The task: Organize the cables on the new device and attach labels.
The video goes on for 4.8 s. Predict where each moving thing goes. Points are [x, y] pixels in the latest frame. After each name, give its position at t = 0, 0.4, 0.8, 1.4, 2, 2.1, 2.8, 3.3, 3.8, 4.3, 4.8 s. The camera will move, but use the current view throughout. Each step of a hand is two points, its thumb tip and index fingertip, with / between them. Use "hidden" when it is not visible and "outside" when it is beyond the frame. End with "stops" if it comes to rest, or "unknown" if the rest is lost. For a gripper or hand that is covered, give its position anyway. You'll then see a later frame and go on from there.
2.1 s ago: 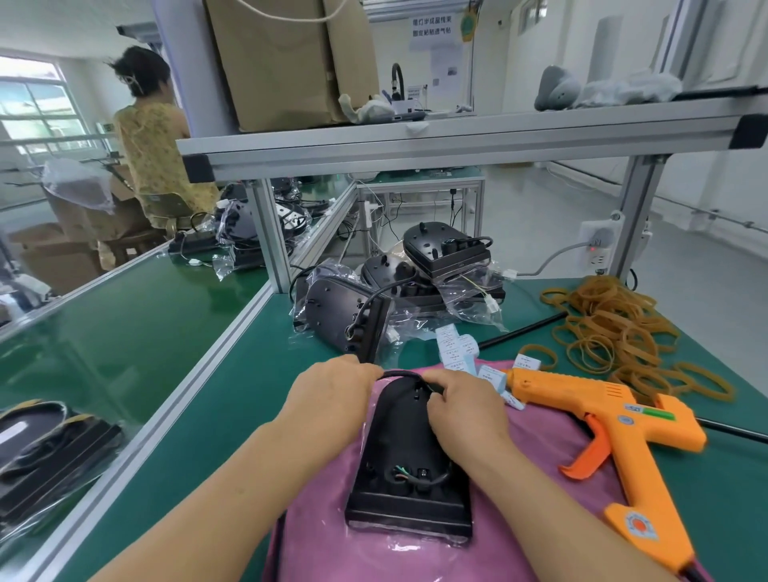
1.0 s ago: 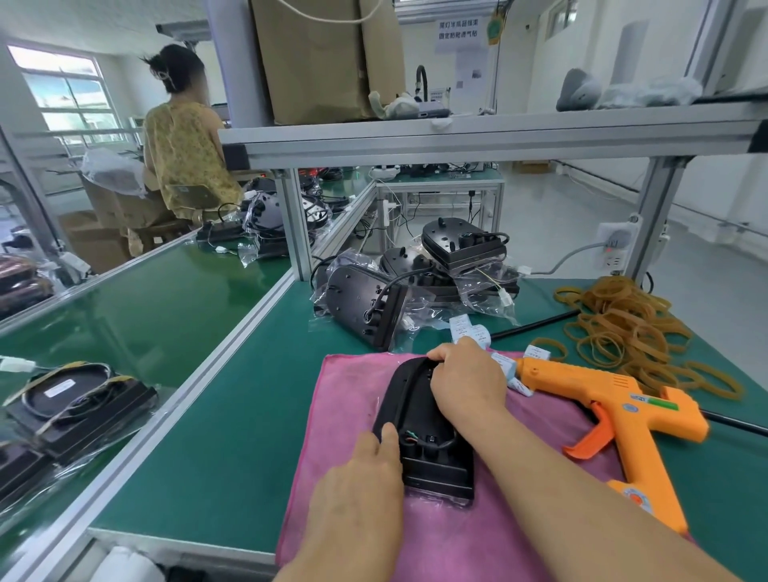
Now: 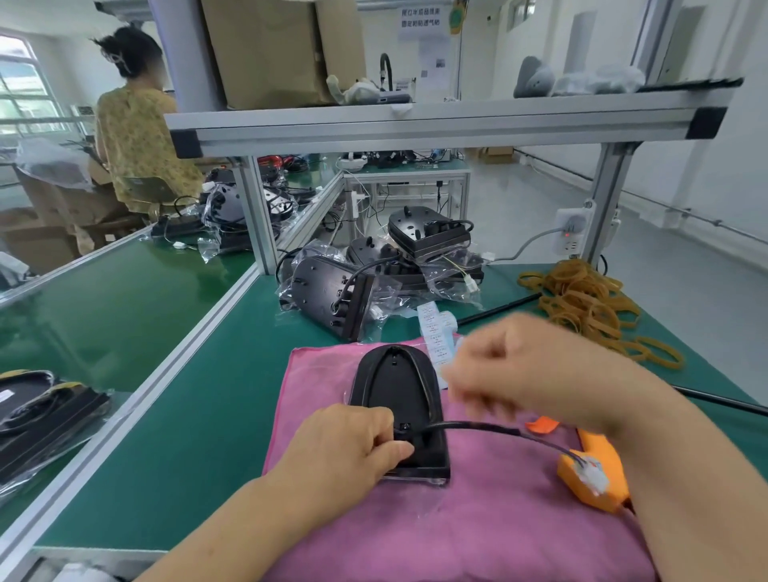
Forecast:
curled strip of labels: [470, 345] [470, 345] [470, 345] [470, 345] [470, 345] [470, 345] [470, 345] [470, 345] [470, 345] [475, 341] [461, 321]
left hand: [411, 439]/[373, 454] [413, 458]/[379, 457] [419, 438]/[412, 420] [426, 426]/[420, 411] [411, 418]/[410, 427] [411, 420]/[412, 429] [429, 433]/[422, 425] [426, 428]/[423, 421] [418, 414]/[419, 400] [388, 366]/[398, 361] [428, 333]/[433, 335]
right hand: [440, 372]/[453, 402] [456, 397]/[451, 432] [451, 394]/[446, 389] [435, 409]/[432, 385] [415, 399]/[416, 369] [410, 391]/[419, 359] [418, 365]/[416, 350] [420, 374]/[403, 350] [410, 359]/[418, 369] [492, 306]/[491, 314] [453, 335]/[474, 345]

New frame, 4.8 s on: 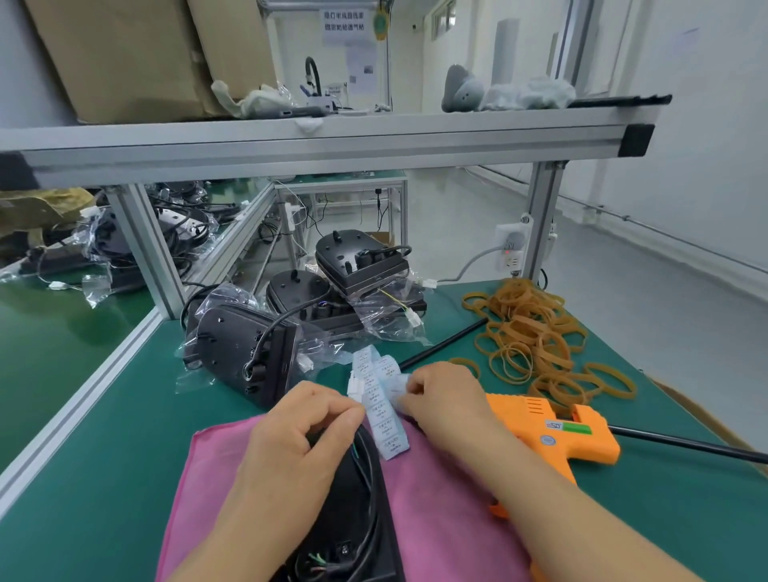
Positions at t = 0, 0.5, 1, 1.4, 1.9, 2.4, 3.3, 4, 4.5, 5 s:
curled strip of labels: [402, 390] [413, 367] [416, 364] [421, 359] [428, 362] [414, 363] [402, 411] [409, 403] stops
small white label: hidden hidden hidden hidden hidden hidden [341, 370] [325, 354] [323, 471] [326, 474]
left hand: [361, 416]/[366, 421] [385, 334]/[391, 336] [400, 332]/[407, 328] [409, 343]/[419, 342] [410, 323]/[402, 298] [408, 321]/[402, 307] [343, 342]/[351, 308] [314, 361]/[321, 366] [322, 454]/[312, 466] [306, 457]/[292, 473]
right hand: [396, 392]/[421, 407] [406, 346]/[399, 316] [414, 312]/[401, 323] [427, 297]/[411, 293] [428, 303]/[425, 297] [421, 308]/[419, 306] [329, 350]/[326, 299] [328, 361]/[330, 340] [361, 421]/[349, 411] [359, 438]/[350, 430]

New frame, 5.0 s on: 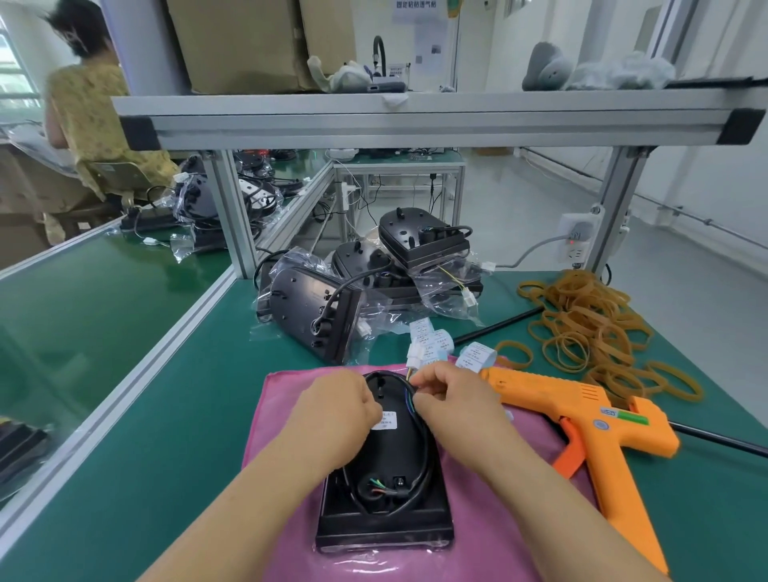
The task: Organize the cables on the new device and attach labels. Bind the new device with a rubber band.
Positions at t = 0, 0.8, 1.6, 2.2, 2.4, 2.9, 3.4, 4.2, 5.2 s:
black and red lamp with cable: [384, 462] [390, 437] [388, 447] [385, 458] [385, 458] [385, 458] [386, 461] [387, 458] [386, 450]
tan rubber band: [514, 354] [514, 354] [512, 349] [431, 296] [367, 376] [350, 384] [341, 403] [337, 380] [300, 359]
left hand: [366, 406]/[356, 414] [371, 395]/[352, 387] [369, 403]/[348, 370] [354, 310]/[373, 329] [384, 327]/[384, 340] [351, 365]/[357, 374] [329, 365]/[357, 374] [342, 378]/[368, 385] [342, 384]/[333, 416]
right hand: [415, 396]/[408, 387] [390, 432]/[400, 403] [500, 357]/[530, 363] [452, 319]/[450, 323] [392, 378]/[385, 373] [421, 376]/[428, 373] [487, 452]/[487, 429] [404, 378]/[396, 382] [392, 391]/[398, 377]

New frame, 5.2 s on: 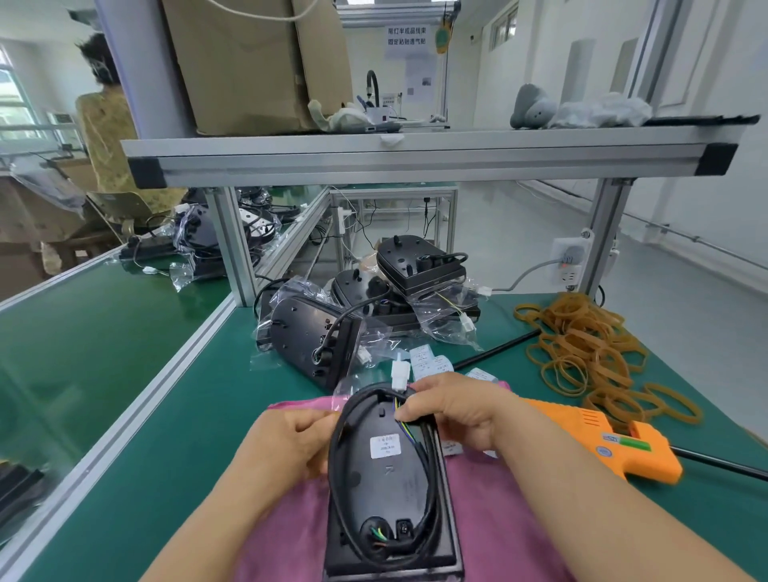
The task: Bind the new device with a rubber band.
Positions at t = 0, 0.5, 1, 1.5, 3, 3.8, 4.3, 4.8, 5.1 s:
black and red lamp with cable: [390, 482] [397, 441] [387, 437] [392, 438] [393, 442] [396, 452] [395, 446] [394, 440] [393, 435]
small white label: [384, 446] [392, 415] [380, 420] [393, 429] [394, 431] [398, 445] [397, 438] [396, 429] [394, 425]
tan rubber band: [304, 392] [283, 381] [317, 383] [367, 373] [429, 414] [428, 420] [428, 415] [423, 413] [365, 401]
left hand: [344, 415]/[336, 449] [319, 396]/[313, 343] [361, 432]/[381, 345] [394, 409]/[400, 356] [395, 409]/[406, 350] [396, 427]/[420, 355] [394, 418]/[417, 351] [393, 412]/[413, 342] [368, 354]/[373, 325]
right hand: [394, 421]/[400, 406] [394, 388]/[390, 335] [387, 401]/[377, 347] [398, 421]/[375, 336] [473, 365]/[503, 394] [464, 376]/[440, 383] [475, 399]/[449, 397] [467, 431]/[450, 347] [390, 403]/[387, 344]

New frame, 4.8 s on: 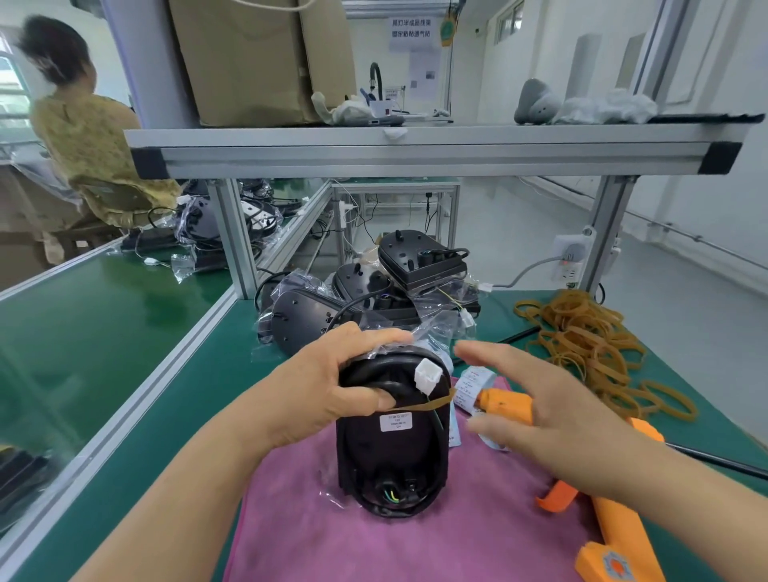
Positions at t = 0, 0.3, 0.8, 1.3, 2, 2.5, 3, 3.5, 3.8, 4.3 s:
black and red lamp with cable: [394, 432] [391, 427] [416, 425] [423, 452] [445, 432] [414, 404] [382, 411] [385, 467] [373, 456] [376, 478]
small white label: [396, 421] [395, 416] [434, 396] [434, 414] [447, 388] hidden hidden hidden hidden hidden
tan rubber band: [422, 406] [366, 393] [412, 350] [405, 370] [426, 341] [404, 411] [378, 490] [387, 506] [372, 499] [379, 519]
left hand: [393, 404]/[414, 335] [369, 347]/[374, 318] [370, 373]/[375, 329] [378, 343]/[379, 359] [376, 427]/[408, 330] [401, 439]/[398, 372] [372, 393]/[356, 389] [362, 396]/[376, 424] [349, 414]/[364, 440] [352, 415]/[343, 454]
right hand: [465, 424]/[450, 341] [390, 395]/[388, 337] [429, 325]/[380, 343] [425, 337]/[377, 353] [424, 328]/[375, 365] [432, 400]/[413, 408] [421, 339]/[385, 362] [385, 378]/[391, 396] [505, 341]/[497, 341] [563, 377]/[558, 382]

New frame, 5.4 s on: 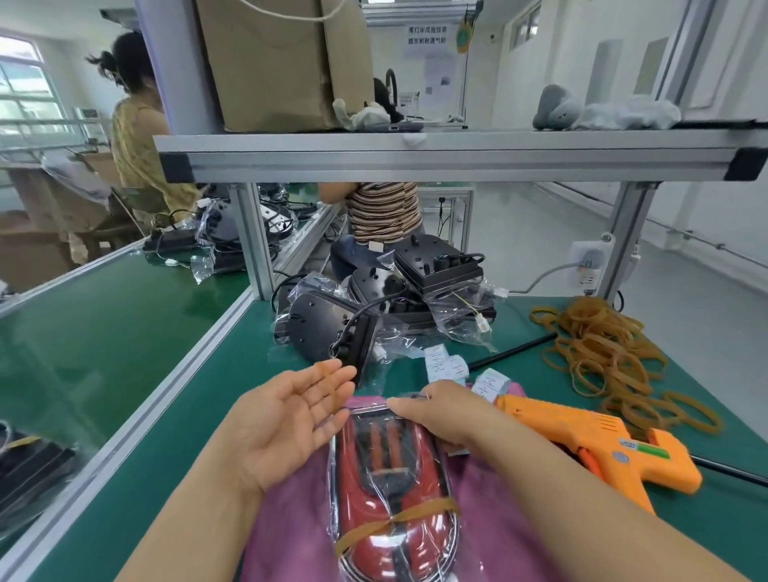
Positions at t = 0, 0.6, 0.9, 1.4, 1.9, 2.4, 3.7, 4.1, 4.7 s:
black and red lamp with cable: [392, 490] [405, 459] [403, 423] [400, 452] [418, 465] [426, 459] [408, 459] [412, 463] [399, 462]
tan rubber band: [396, 518] [415, 528] [417, 500] [413, 540] [419, 548] [423, 546] [420, 542] [422, 549] [414, 542]
tan rubber band: [332, 396] [328, 368] [325, 349] [352, 378] [392, 403] [409, 397] [442, 417] [440, 438] [424, 434]
left hand: [322, 374]/[346, 362] [330, 362]/[342, 392] [330, 372]/[370, 324] [387, 425]/[373, 318] [415, 434]/[413, 322] [434, 435]/[423, 349] [397, 432]/[386, 337] [401, 445]/[390, 345] [385, 438]/[376, 342]
right hand: [384, 400]/[413, 418] [407, 364]/[417, 374] [413, 348]/[419, 346] [391, 392]/[398, 355] [388, 357]/[393, 359] [414, 355]/[384, 352] [529, 365]/[479, 371] [492, 431]/[484, 449] [459, 405]/[459, 413]

